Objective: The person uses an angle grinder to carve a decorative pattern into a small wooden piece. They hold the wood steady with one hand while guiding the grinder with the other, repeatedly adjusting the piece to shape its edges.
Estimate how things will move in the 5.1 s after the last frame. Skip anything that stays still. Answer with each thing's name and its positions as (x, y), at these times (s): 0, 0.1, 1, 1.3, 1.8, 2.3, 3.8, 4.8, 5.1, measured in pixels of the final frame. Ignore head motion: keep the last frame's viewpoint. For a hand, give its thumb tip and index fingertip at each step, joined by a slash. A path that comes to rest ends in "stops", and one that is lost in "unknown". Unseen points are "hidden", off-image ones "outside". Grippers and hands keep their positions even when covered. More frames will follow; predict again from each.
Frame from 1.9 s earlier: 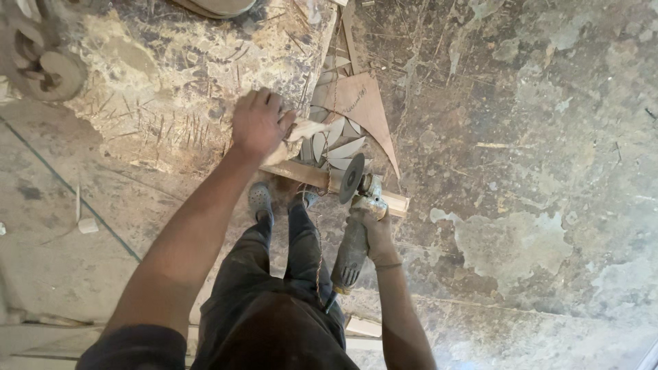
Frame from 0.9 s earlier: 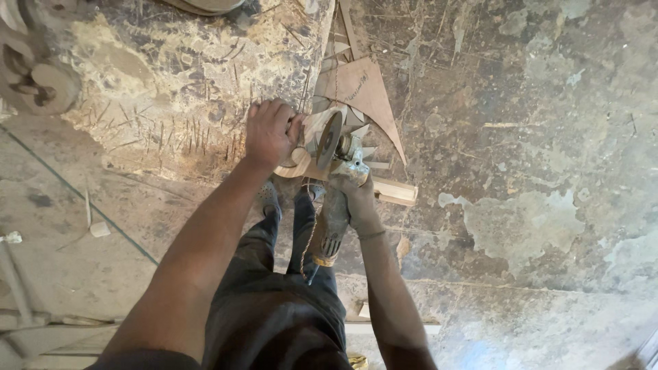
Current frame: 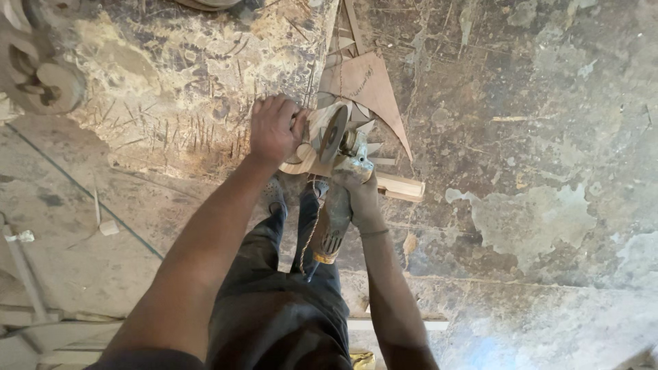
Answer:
angle grinder: (340, 194) (343, 195) (340, 195) (364, 201) (341, 194) (361, 204) (345, 202) (328, 254) (332, 258)
light carved wooden scroll piece: (305, 139) (305, 139) (303, 138) (304, 138) (304, 138) (305, 136) (8, 56) (26, 73) (26, 73)
left hand: (307, 108)/(297, 109) (307, 108)/(298, 110) (306, 109)/(295, 110) (306, 113)/(296, 113) (307, 111)/(297, 108) (309, 111)/(298, 108) outside outside outside
right hand: (337, 177)/(345, 162) (339, 180)/(349, 162) (335, 181)/(344, 164) (353, 189)/(364, 159) (340, 176)/(347, 162) (347, 190)/(358, 163) (355, 183)/(359, 163) (347, 240)/(359, 223) (350, 245)/(360, 228)

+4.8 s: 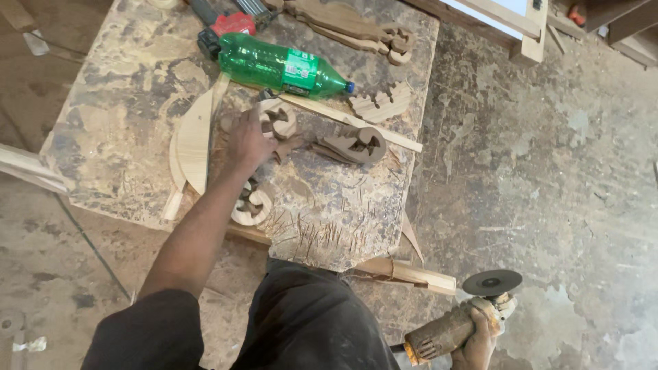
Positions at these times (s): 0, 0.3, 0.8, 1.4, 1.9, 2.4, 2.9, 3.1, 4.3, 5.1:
angle grinder: (460, 324) (463, 327) (489, 331) (552, 316) (548, 312) (535, 317) (491, 287) (474, 267) (466, 240) (459, 271)
light carved wooden scroll piece: (273, 120) (288, 126) (361, 221) (378, 226) (398, 236) (400, 234) (419, 222) (419, 222) (415, 221) (421, 219)
left hand: (275, 142)/(254, 103) (285, 146)/(269, 102) (357, 237)/(349, 201) (379, 235)/(375, 206) (383, 253)/(392, 236) (395, 223)/(389, 210) (412, 217)/(408, 209) stops
right hand: (475, 311)/(477, 300) (478, 315)/(479, 304) (503, 319)/(505, 307) (563, 305)/(559, 292) (560, 299)/(557, 287) (545, 306)/(540, 290) (488, 285)/(480, 269) (471, 270)/(459, 246) (464, 246)/(447, 223) (455, 269)/(448, 246)

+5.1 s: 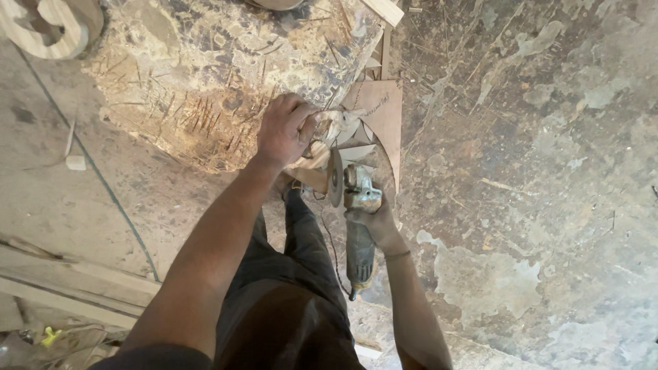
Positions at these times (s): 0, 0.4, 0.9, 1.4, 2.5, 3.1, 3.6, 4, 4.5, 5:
angle grinder: (359, 219) (349, 223) (327, 237) (316, 231) (312, 231) (330, 228) (298, 242) (330, 246) (334, 226) (328, 231)
light carved wooden scroll piece: (322, 132) (320, 134) (315, 140) (309, 145) (308, 139) (307, 136) (309, 138) (300, 147) (303, 137) (304, 135)
left hand: (313, 118)/(314, 113) (312, 119)/(311, 114) (304, 123)/(305, 114) (304, 127)/(304, 118) (302, 127)/(299, 118) (304, 127)/(300, 117) (304, 126)/(299, 116) (291, 130)/(283, 118) (301, 119)/(297, 108) (302, 117)/(297, 105)
right hand: (351, 215)/(364, 183) (339, 217)/(355, 185) (321, 227)/(335, 209) (310, 223)/(330, 208) (308, 225)/(330, 202) (321, 218)/(341, 189) (297, 235)/(319, 212) (327, 240)/(342, 221) (329, 216)/(348, 189) (322, 222)/(337, 198)

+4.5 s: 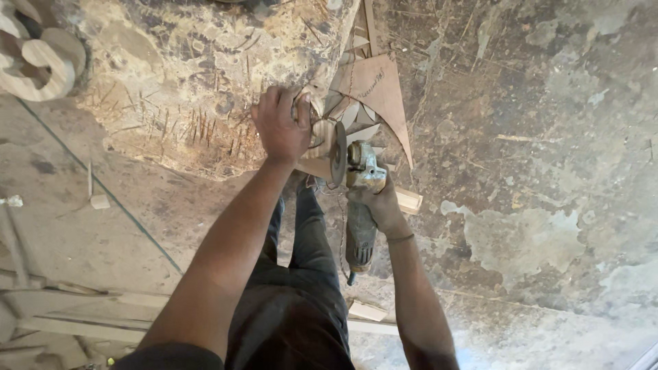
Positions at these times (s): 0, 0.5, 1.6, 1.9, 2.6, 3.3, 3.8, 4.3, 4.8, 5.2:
angle grinder: (361, 203) (355, 210) (346, 219) (358, 209) (358, 206) (358, 203) (352, 221) (379, 183) (362, 203) (349, 222)
left hand: (305, 99)/(299, 89) (305, 97)/(298, 86) (306, 99)/(299, 92) (306, 98)/(299, 90) (305, 97)/(297, 87) (297, 107)/(290, 90) (291, 108)/(272, 85) (315, 95)/(307, 56) (307, 89)/(291, 55) (300, 96)/(279, 65)
right hand: (354, 193)/(367, 163) (347, 202)/(357, 175) (338, 216)/(354, 186) (350, 200)/(361, 173) (346, 198)/(363, 167) (352, 195)/(363, 172) (346, 214)/(357, 188) (369, 178)/(378, 141) (353, 197)/(367, 167) (344, 215)/(358, 187)

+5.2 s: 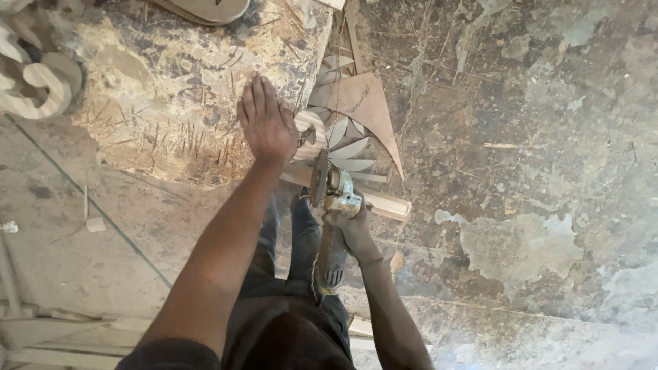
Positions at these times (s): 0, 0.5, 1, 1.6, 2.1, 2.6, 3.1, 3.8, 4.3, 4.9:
angle grinder: (335, 223) (354, 196) (338, 214) (337, 210) (331, 205) (336, 200) (339, 200) (349, 193) (342, 207) (345, 197)
light carved wooden scroll piece: (301, 132) (299, 132) (297, 129) (298, 125) (293, 121) (296, 121) stops
left hand: (282, 104)/(262, 77) (273, 107)/(248, 84) (271, 109)/(242, 90) (295, 110)/(285, 103) (294, 107)/(282, 104) (295, 106)/(283, 106) (296, 108)/(284, 102) (292, 106)/(281, 105) stops
right hand: (330, 216)/(342, 190) (345, 187)/(355, 160) (331, 208)/(342, 181) (331, 199)/(342, 176) (324, 197)/(330, 180) (328, 190)/(338, 172) (331, 194)/(340, 174) (341, 187)/(353, 158) (334, 201)/(345, 175) (335, 190)/(347, 162)

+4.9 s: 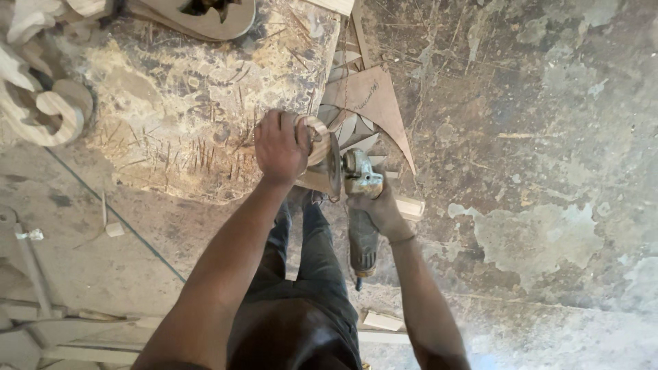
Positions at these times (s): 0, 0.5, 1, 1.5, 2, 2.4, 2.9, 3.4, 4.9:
angle grinder: (361, 208) (350, 239) (375, 215) (393, 164) (384, 187) (343, 231) (349, 205) (318, 248) (326, 252)
left hand: (302, 121)/(292, 117) (296, 122)/(287, 119) (307, 119)/(302, 113) (314, 115)/(301, 107) (309, 117)/(304, 108) (305, 120)/(300, 114) (300, 123)/(301, 116) (296, 118)/(294, 110) (302, 111)/(292, 99)
right hand: (351, 201)/(361, 171) (343, 228)/(354, 206) (368, 210)/(372, 190) (378, 165)/(376, 127) (372, 187)/(376, 147) (336, 222)/(350, 195) (344, 195)/(354, 176) (314, 238)/(323, 218) (318, 246)/(332, 218)

